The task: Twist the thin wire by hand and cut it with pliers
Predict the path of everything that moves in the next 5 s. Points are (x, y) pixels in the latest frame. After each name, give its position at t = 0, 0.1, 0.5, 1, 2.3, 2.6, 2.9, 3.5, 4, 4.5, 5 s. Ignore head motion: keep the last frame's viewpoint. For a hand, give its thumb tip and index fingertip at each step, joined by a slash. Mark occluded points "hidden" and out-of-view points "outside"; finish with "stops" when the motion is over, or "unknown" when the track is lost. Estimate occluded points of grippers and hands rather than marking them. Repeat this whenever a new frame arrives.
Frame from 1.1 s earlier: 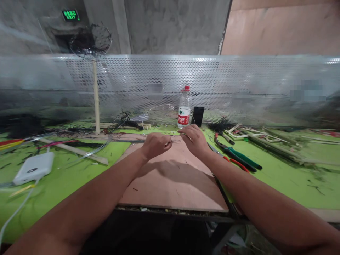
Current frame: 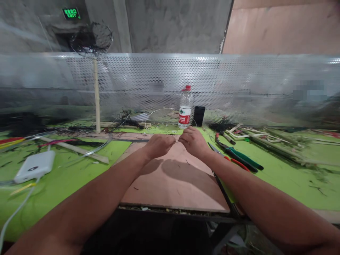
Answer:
left hand: (172, 143)/(170, 145) (173, 141)/(170, 143) (172, 135)/(171, 137) (173, 133)/(173, 136) (174, 136)/(173, 135) (174, 134)/(174, 134) (173, 134)/(175, 133) (174, 139)/(174, 132) (174, 141)/(170, 145) (175, 136)/(169, 142) (174, 140)/(168, 144)

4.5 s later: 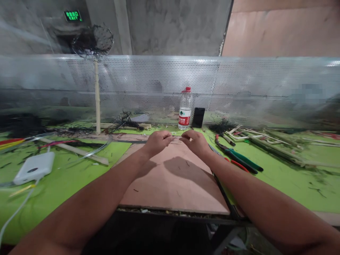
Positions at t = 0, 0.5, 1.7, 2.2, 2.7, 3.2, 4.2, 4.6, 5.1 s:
thin silver wire loop: (176, 137) (176, 141) (175, 148) (175, 148) (174, 145) (178, 143) (175, 143) (176, 147) (177, 146)
left hand: (175, 138)/(169, 143) (174, 141)/(169, 145) (173, 148)/(174, 150) (173, 147)/(170, 150) (173, 144)/(171, 147) (176, 142)/(171, 148) (172, 144)/(168, 147) (173, 151)/(171, 152) (174, 149)/(169, 151)
right hand: (181, 139)/(181, 140) (182, 144)/(181, 146) (179, 149)/(177, 153) (176, 148)/(177, 151) (177, 146)/(176, 148) (180, 145)/(178, 145) (181, 140)/(177, 138) (179, 147)/(177, 152) (181, 144)/(177, 148)

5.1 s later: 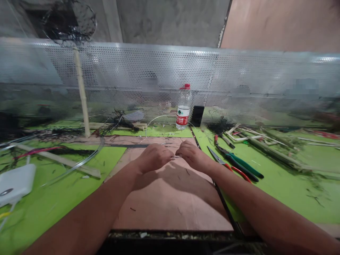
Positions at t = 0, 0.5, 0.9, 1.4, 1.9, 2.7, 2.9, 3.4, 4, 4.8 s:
thin silver wire loop: (175, 156) (176, 155) (175, 153) (175, 154) (174, 157) (175, 161) (175, 160) (176, 159) (176, 147) (175, 144)
left hand: (173, 158)/(167, 160) (171, 159)/(166, 161) (173, 156)/(166, 158) (172, 157)/(165, 158) (166, 157)/(162, 161) (173, 163)/(166, 163) (173, 162)/(170, 163) (173, 160)/(170, 162) (172, 149)/(170, 149) (171, 147)/(172, 149)
right hand: (180, 155)/(176, 157) (179, 158)/(176, 157) (182, 154)/(176, 153) (181, 155)/(175, 152) (181, 158)/(175, 160) (180, 159)/(177, 163) (180, 158)/(178, 161) (179, 156)/(178, 159) (182, 151)/(179, 154) (181, 149)/(178, 144)

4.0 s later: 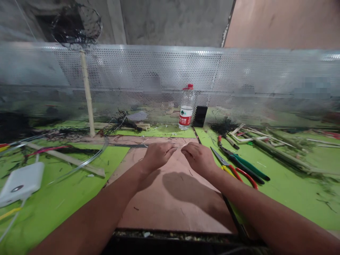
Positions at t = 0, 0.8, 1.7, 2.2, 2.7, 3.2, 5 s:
thin silver wire loop: (179, 147) (178, 145) (181, 149) (178, 154) (178, 156) (179, 153) (178, 155)
left hand: (175, 149)/(173, 149) (175, 147)/(175, 149) (179, 149)/(177, 160) (179, 162)/(176, 167) (179, 164)/(175, 170) (175, 159)/(174, 162) (178, 164)/(183, 153)
right hand: (185, 151)/(182, 154) (184, 149)/(181, 144) (183, 149)/(186, 154) (179, 155)/(183, 160) (177, 156)/(184, 163) (178, 154)/(184, 162) (182, 160)/(180, 163)

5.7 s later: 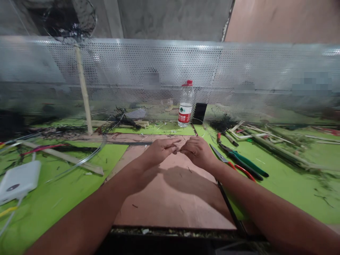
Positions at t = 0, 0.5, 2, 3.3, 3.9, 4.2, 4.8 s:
thin silver wire loop: (179, 149) (178, 152) (177, 158) (179, 154) (178, 154) (176, 158) (176, 155)
left hand: (177, 149)/(182, 142) (178, 156)/(181, 154) (179, 162)/(172, 165) (175, 158)/(172, 161) (175, 153)/(179, 149) (179, 159)/(185, 156) (177, 156)/(178, 145)
right hand: (182, 151)/(181, 153) (182, 152)/(181, 155) (179, 159)/(178, 161) (179, 158)/(181, 161) (181, 156)/(181, 160) (179, 160)/(180, 163) (180, 155)/(178, 159)

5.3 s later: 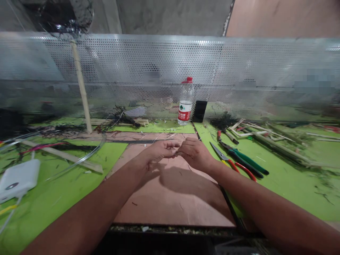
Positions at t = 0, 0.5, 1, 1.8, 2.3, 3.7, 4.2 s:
left hand: (180, 155)/(185, 146) (180, 155)/(182, 148) (180, 154)/(178, 157) (179, 146)/(183, 143) (177, 151)/(178, 155) (176, 159)/(173, 160) (175, 161)/(172, 162)

